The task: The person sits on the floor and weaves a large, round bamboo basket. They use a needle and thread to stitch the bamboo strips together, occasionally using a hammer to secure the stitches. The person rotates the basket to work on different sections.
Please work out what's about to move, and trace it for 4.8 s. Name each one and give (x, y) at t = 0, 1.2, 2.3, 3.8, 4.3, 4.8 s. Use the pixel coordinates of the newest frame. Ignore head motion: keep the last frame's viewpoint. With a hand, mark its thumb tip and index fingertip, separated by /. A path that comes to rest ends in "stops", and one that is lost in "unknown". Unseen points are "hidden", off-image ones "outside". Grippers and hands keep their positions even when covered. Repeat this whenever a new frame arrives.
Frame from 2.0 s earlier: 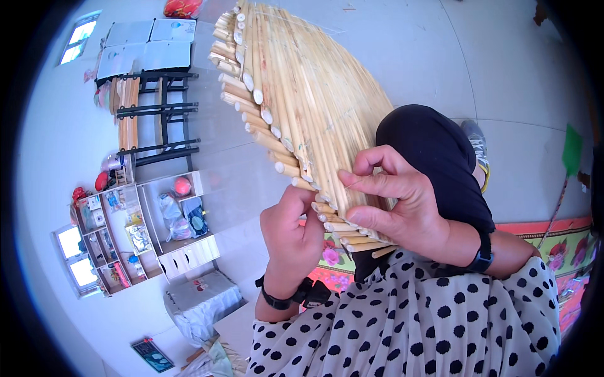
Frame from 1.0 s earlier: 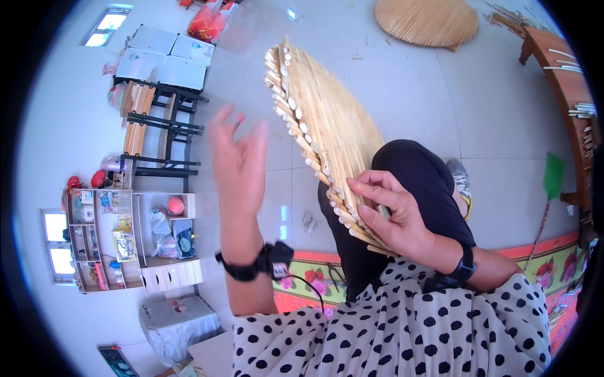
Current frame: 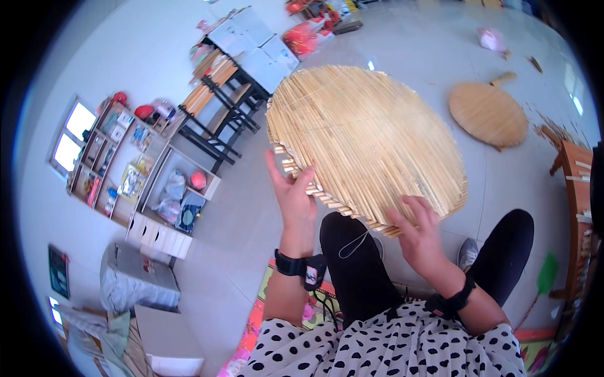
round woven bamboo tray: (366, 146) (356, 145) (442, 152) (404, 152) (413, 151) (416, 151)
left hand: (310, 167)/(277, 149) (318, 203)/(287, 189) (384, 252)/(393, 247) (439, 258)/(425, 200) (440, 262)/(430, 204) (439, 269)/(436, 210)
right hand: (407, 232)/(396, 209) (414, 215)/(404, 214) (464, 175)/(467, 174) (441, 161)/(438, 155) (450, 179)/(455, 174) (445, 182)/(466, 194)

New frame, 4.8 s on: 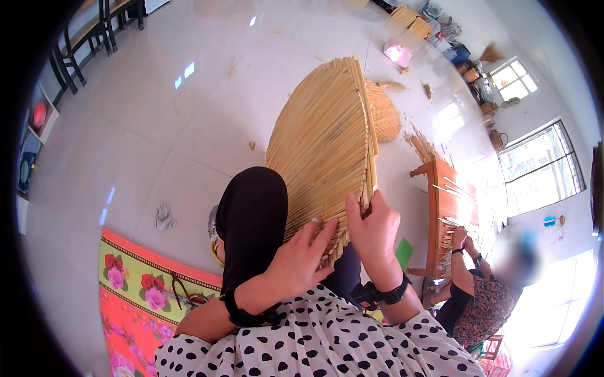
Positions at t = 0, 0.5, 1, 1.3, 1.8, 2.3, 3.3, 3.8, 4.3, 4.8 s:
round woven bamboo tray: (323, 156) (324, 167) (334, 162) (319, 176) (320, 177) (317, 173) (314, 162) (298, 153) (315, 169) (312, 176)
red-handled pliers: (180, 291) (185, 283) (187, 279) (176, 284) (206, 202) (320, 230) (334, 221) (309, 229) (195, 247) (175, 299)
needle with white thread: hidden hidden hidden hidden hidden hidden hidden (312, 208) (262, 232) (262, 232)
left hand: (329, 270)/(333, 219) (171, 200)/(166, 186) (190, 285)/(181, 282) (182, 283)/(172, 279) (205, 216)/(217, 207) (313, 245)/(309, 249) (331, 242)/(324, 238) (308, 250)/(301, 246) (197, 261)/(197, 265) (190, 293)/(183, 293)
right hand: (349, 197)/(367, 212) (366, 189)/(375, 200) (389, 182)/(394, 183) (357, 189)/(363, 190) (352, 198)/(358, 200) (352, 199)/(355, 198) (345, 197)/(356, 196) (324, 196)/(336, 203) (352, 189)/(360, 195) (352, 194)/(357, 192)

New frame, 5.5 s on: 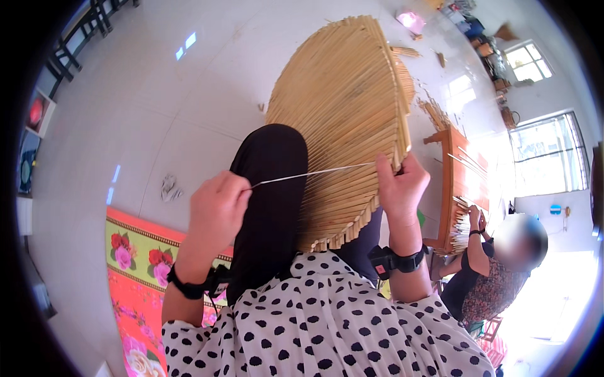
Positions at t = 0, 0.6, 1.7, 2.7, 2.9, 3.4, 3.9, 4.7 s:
round woven bamboo tray: (340, 127) (335, 113) (331, 106) (327, 92) (326, 91) (330, 94) (332, 94) (333, 108)
needle with white thread: (269, 182) (433, 202) (279, 168) (310, 159) (307, 163) (313, 164) (304, 163) (324, 182)
left hand: (245, 192)/(241, 192) (243, 192)/(255, 183) (347, 172)/(347, 168) (388, 183)/(375, 186) (391, 188)/(377, 189) (391, 200)/(380, 197) (389, 194)/(373, 194) (332, 151)/(324, 148)
right hand: (380, 153)/(387, 156) (366, 154)/(380, 165) (375, 159)/(385, 162) (374, 162)/(383, 161) (374, 163)/(382, 163) (374, 165)/(387, 168) (378, 159)/(388, 164) (366, 168)/(384, 176)

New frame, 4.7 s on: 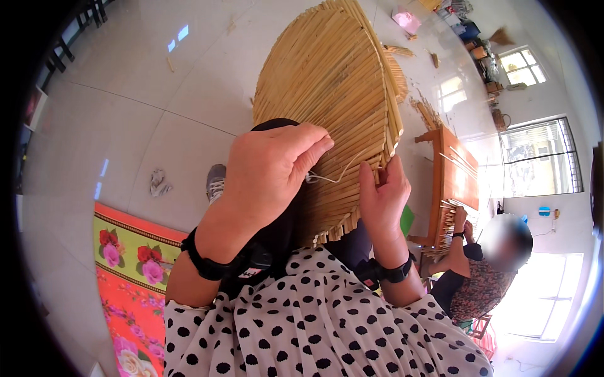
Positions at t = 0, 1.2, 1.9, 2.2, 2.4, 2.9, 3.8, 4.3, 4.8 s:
round woven bamboo tray: (328, 104) (335, 100) (340, 102) (341, 102) (342, 102) (338, 102) (330, 100) (330, 112) (310, 120)
needle with white thread: (326, 177) (361, 158) (376, 158) (377, 159) (377, 159) (384, 166) (395, 180) (363, 168) (326, 185)
left hand: (331, 146)/(322, 143) (339, 165)/(341, 161) (346, 168)/(358, 158) (345, 167)/(357, 158) (346, 167)/(358, 158) (349, 172)/(356, 163) (347, 171)/(350, 171) (332, 174)/(331, 169) (295, 193)/(302, 188)
right hand: (360, 164)/(379, 172) (366, 177)/(377, 175) (368, 179)/(379, 175) (367, 179)/(379, 176) (367, 179)/(379, 176) (365, 182)/(375, 177) (363, 178)/(371, 167) (360, 177)/(368, 160) (333, 206)/(345, 171)

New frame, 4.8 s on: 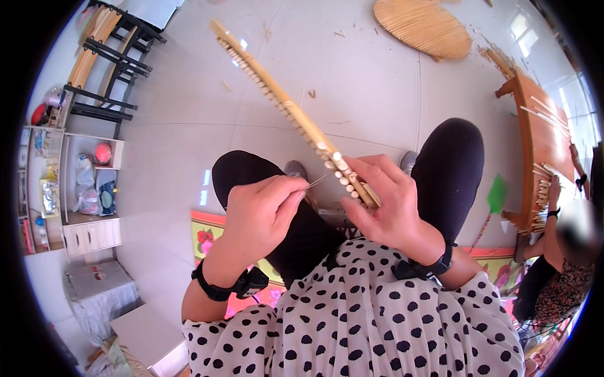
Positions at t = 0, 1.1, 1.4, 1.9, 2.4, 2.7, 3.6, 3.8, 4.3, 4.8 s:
round woven bamboo tray: (297, 118) (300, 152) (299, 150) (300, 148) (302, 145) (301, 146) (310, 120) (314, 118) (313, 119) (316, 108)
red-handled pliers: hidden hidden hidden hidden hidden hidden hidden (266, 264) (281, 255) (217, 235)
needle with white thread: (319, 180) hidden hidden hidden hidden hidden (349, 153) stops
left hand: (299, 190)/(304, 184) (279, 236)/(277, 229) (279, 234)/(279, 227) (280, 231)/(279, 224) (286, 225)/(280, 222) (288, 223)/(282, 221) (204, 172)/(202, 167) (216, 219)/(216, 220) (295, 256)/(291, 255) (234, 236)/(235, 233)
right hand: (349, 197)/(349, 159) (341, 232)/(332, 194) (339, 229)/(333, 203) (342, 226)/(334, 204) (342, 225)/(336, 205) (341, 224)/(334, 201) (383, 155)/(394, 145) (406, 131)/(417, 126) (409, 129)/(418, 131) (389, 136)/(406, 137)

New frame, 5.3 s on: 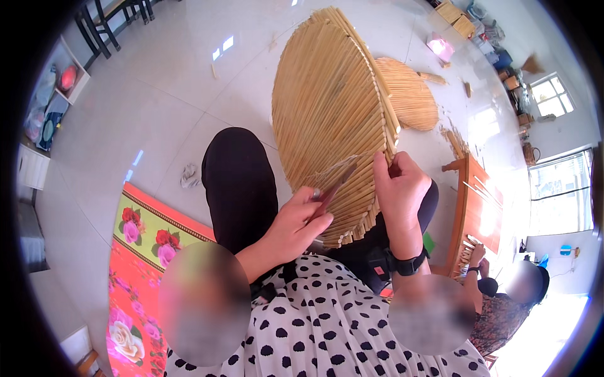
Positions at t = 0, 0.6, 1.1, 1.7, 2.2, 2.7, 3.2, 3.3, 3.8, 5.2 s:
red-handled pliers: (331, 191) (349, 186) (349, 185) (301, 196) (320, 207) (258, 209) (199, 256) (200, 256) (214, 247) hidden
needle with white thread: (335, 166) (349, 160) (350, 158) (317, 167) (332, 182) (346, 201) (323, 236) (321, 237) (344, 224) (336, 171)
left hand: (326, 218)/(321, 224) (350, 210)/(346, 208) (348, 210)/(344, 206) (302, 230)/(293, 234) (312, 238)/(302, 243) (252, 235)/(255, 230) (204, 256)/(198, 254) (206, 232)/(200, 227) (317, 238)/(328, 227) (299, 183)/(312, 168)
right hand: (378, 155)/(390, 171) (378, 157)/(391, 173) (373, 153)/(388, 174) (373, 157)/(386, 176) (388, 179)/(392, 178) (369, 213)/(371, 209) (355, 244)/(353, 240) (355, 241)/(354, 237) (360, 234)/(362, 229) (367, 182)/(376, 175)

